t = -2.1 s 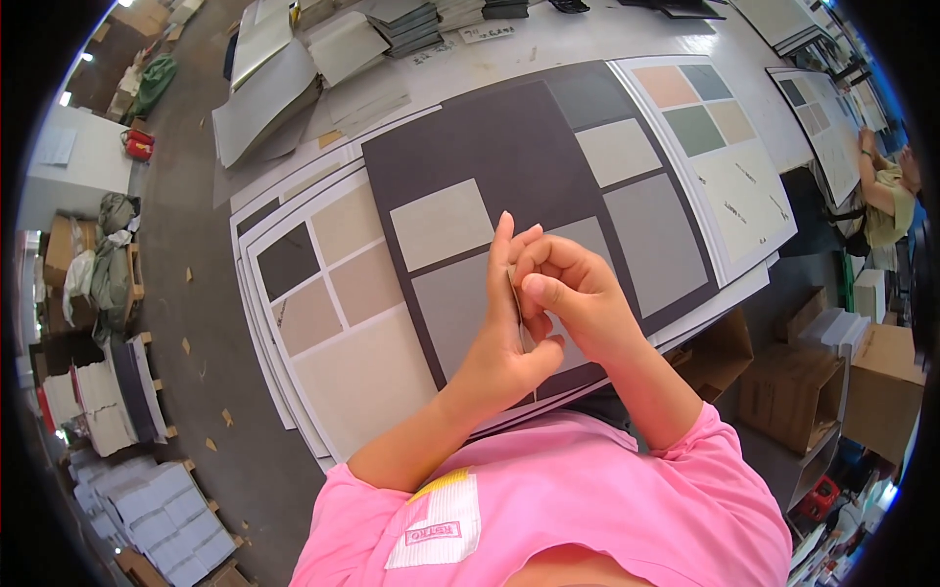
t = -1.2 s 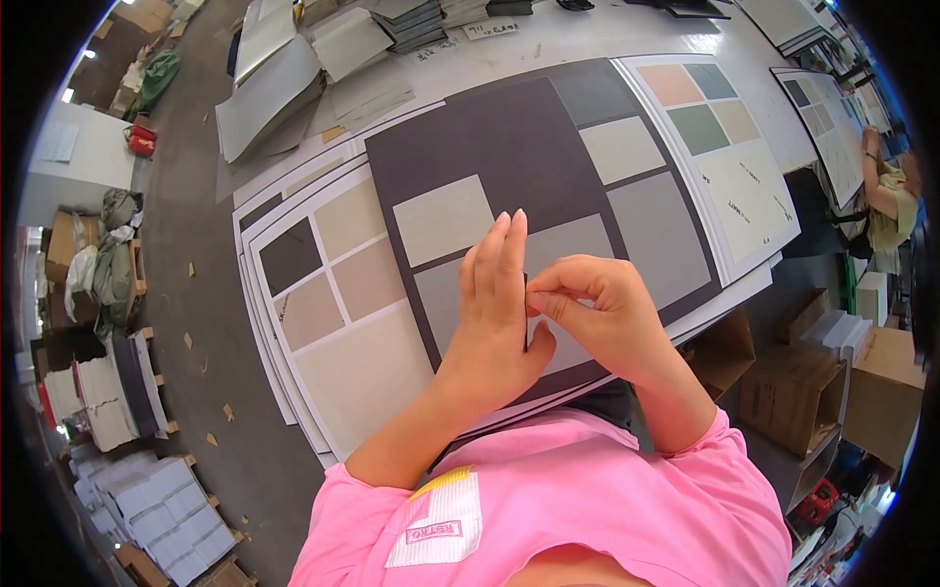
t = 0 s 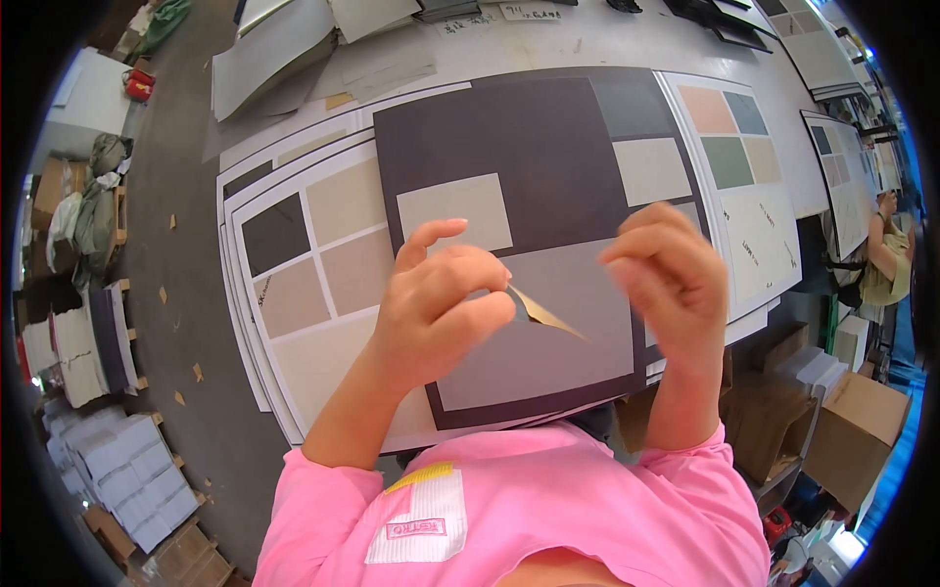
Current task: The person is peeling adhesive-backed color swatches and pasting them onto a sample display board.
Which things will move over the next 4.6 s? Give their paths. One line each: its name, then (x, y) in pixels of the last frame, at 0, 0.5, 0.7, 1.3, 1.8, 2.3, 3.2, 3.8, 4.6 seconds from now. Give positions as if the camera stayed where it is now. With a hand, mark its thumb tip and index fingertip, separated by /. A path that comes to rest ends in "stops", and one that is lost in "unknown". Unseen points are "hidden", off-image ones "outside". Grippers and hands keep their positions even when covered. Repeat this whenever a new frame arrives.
dark gray swatch with black lettering: (532, 311) (543, 320) (555, 331) (559, 346) (550, 399) (504, 276) (438, 145) stops
tan backing paper: (554, 317) (562, 313) (565, 311) (574, 307) (759, 364) hidden hidden hidden hidden
left hand: (497, 299)/(501, 309) (516, 315)/(521, 323) (524, 321)/(529, 329) (536, 371)/(538, 384) (515, 363)/(537, 379) (440, 270)/(422, 263) (407, 157)/(391, 146) stops
right hand: (621, 264)/(614, 259) (562, 330)/(563, 324) (576, 338)/(571, 333) (616, 315)/(613, 316) (789, 366)/(781, 368) (753, 263)/(756, 236) (492, 141)/(513, 145) stops

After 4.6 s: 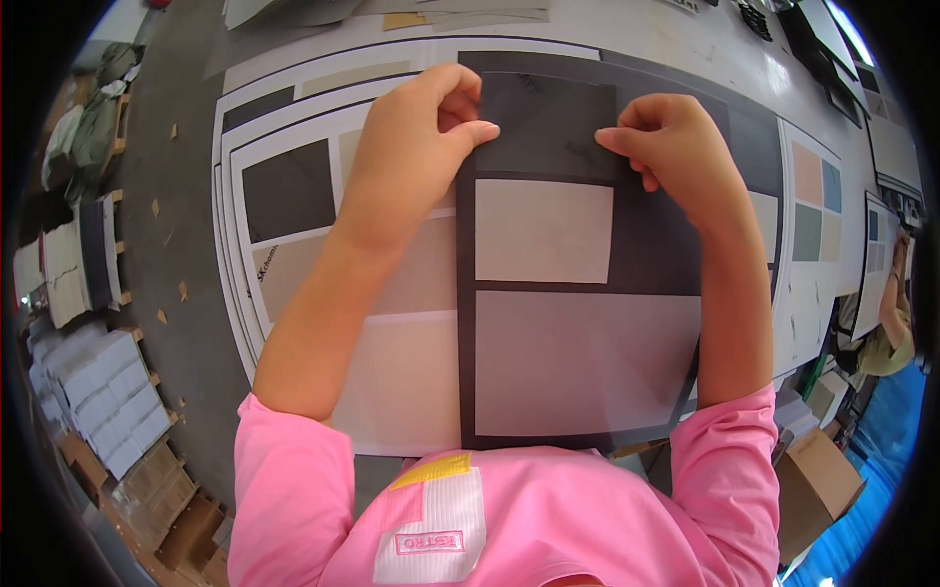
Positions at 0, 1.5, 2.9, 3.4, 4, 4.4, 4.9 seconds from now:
light beige-gray swatch: hidden outside (645, 390) (650, 418) stops
left hand: (490, 130)/(478, 106) (605, 195)/(592, 90) (627, 409)/(680, 280) (660, 438)/(684, 299) (655, 449)/(685, 305) stops
right hand: (606, 137)/(626, 148) outside (650, 382)/(662, 348) (678, 372)/(668, 377) (675, 385)/(671, 384) (681, 387)/(677, 384) (671, 386)/(671, 386)

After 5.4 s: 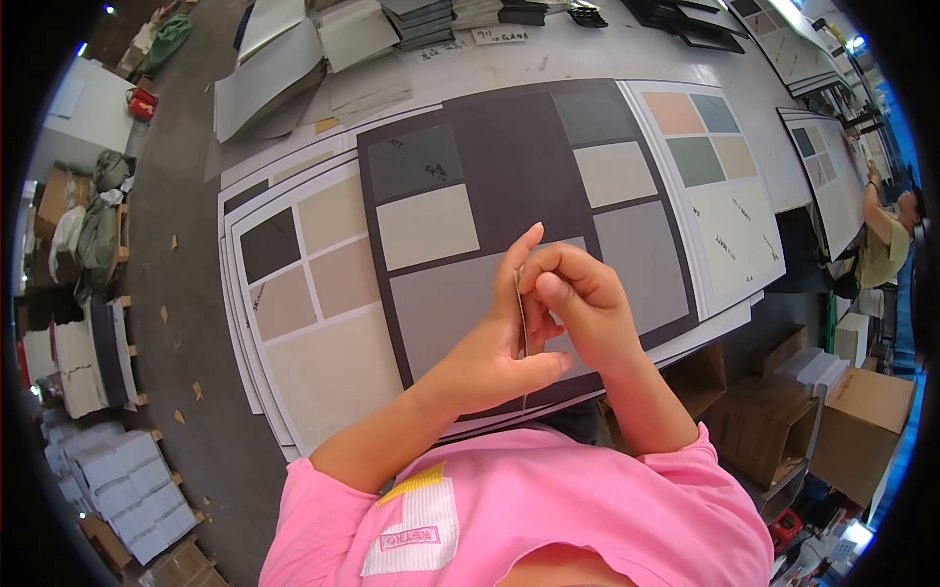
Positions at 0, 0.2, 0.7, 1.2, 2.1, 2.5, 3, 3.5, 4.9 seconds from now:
left hand: (556, 361)/(530, 234) (558, 360)/(529, 231) (558, 364)/(534, 232) (552, 365)/(536, 237) (536, 339)/(517, 224) stops
right hand: (530, 289)/(530, 291) (530, 289)/(531, 292) (530, 297)/(534, 294) (523, 304)/(531, 296) (533, 310)/(526, 302) stops

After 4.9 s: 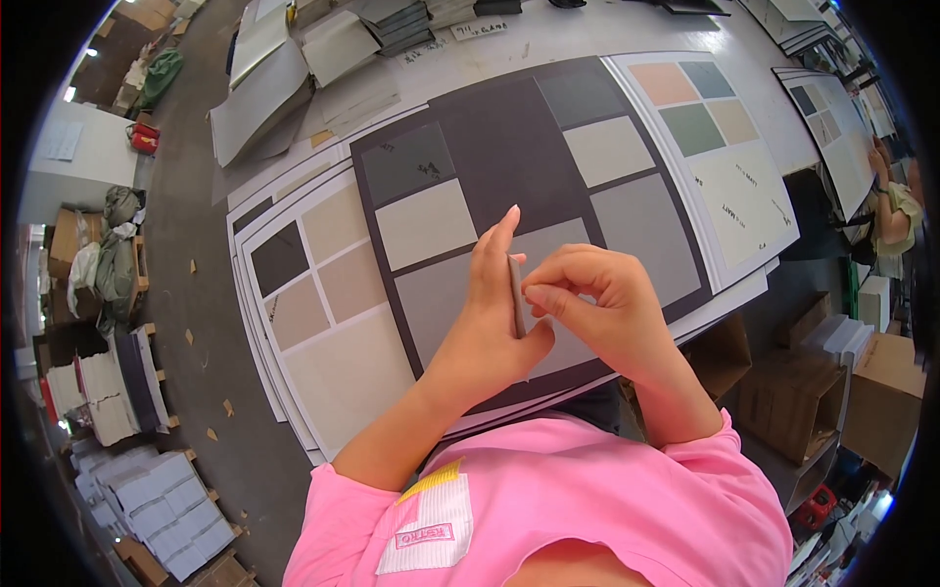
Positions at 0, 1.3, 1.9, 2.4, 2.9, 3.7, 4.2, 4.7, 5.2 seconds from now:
light beige-gray swatch: (517, 302) (522, 302) (525, 286) (528, 236) (535, 177) (518, 189) stops
tan backing paper: hidden hidden (556, 283) (688, 233) (618, 188) (616, 202) (615, 209) (611, 212) (610, 219)
left hand: (542, 327)/(517, 217) (538, 325)/(512, 212) (519, 278)/(518, 217) (499, 236)/(465, 197) (487, 195)/(474, 194) (489, 215)/(478, 206) stops
right hand: (535, 297)/(531, 292) (537, 303)/(531, 300) (576, 274)/(569, 276) (734, 173)/(695, 170) (582, 191)/(591, 198) unknown

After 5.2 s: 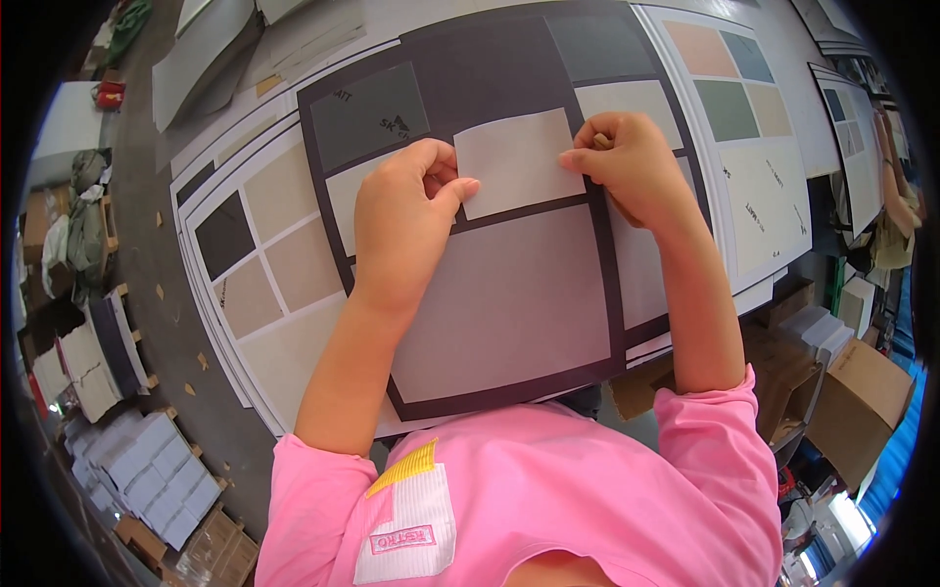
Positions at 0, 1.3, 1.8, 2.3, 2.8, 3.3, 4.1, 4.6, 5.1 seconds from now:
plain charcoal swatch: hidden hidden outside (549, 241) (543, 312) (555, 322) (536, 311) (566, 309) (637, 263)
tan backing paper: (623, 203) (729, 366) hidden hidden hidden hidden hidden hidden hidden
left hand: (468, 183)/(456, 176) outside outside (584, 311)/(552, 163) (583, 341)/(566, 185) (591, 362)/(583, 198) (560, 322)/(550, 170) (580, 325)/(598, 204) (540, 238)/(575, 232)
right hand: (572, 158)/(589, 167) (745, 364)/(739, 363) (806, 355)/(809, 357) (588, 241)/(594, 241) (552, 275)/(553, 279) (561, 284)/(563, 285) (574, 299)/(566, 282) (600, 282)/(593, 288) (700, 195)/(669, 213)

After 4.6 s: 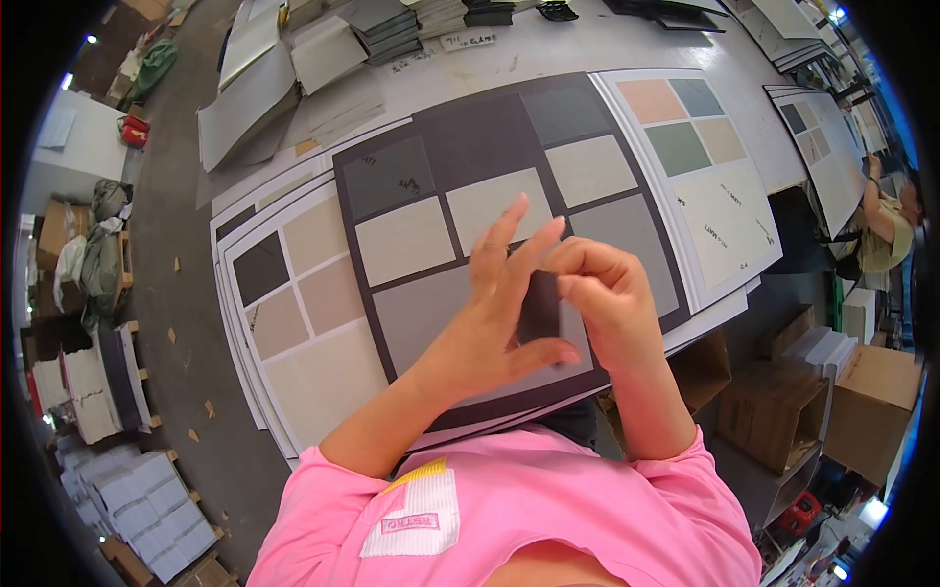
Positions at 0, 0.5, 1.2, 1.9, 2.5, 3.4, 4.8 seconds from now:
plain charcoal swatch: (539, 310) (584, 259) (508, 163) (476, 145) (478, 147) (479, 148) (483, 141)
tan backing paper: hidden (582, 227) (601, 226) (584, 178) (584, 179) (580, 183) (679, 310)
left hand: (555, 328)/(552, 226) (514, 255)/(531, 239) (463, 178)/(443, 177) (442, 163)/(430, 162) (441, 166)/(434, 162) (440, 167)/(432, 163) (591, 295)/(611, 262)
right hand: (563, 286)/(557, 290) (627, 208)/(605, 225) (604, 177)/(583, 181) (522, 146)/(540, 151) (523, 148)/(541, 150) (524, 149)/(540, 152) (668, 235)/(680, 242)

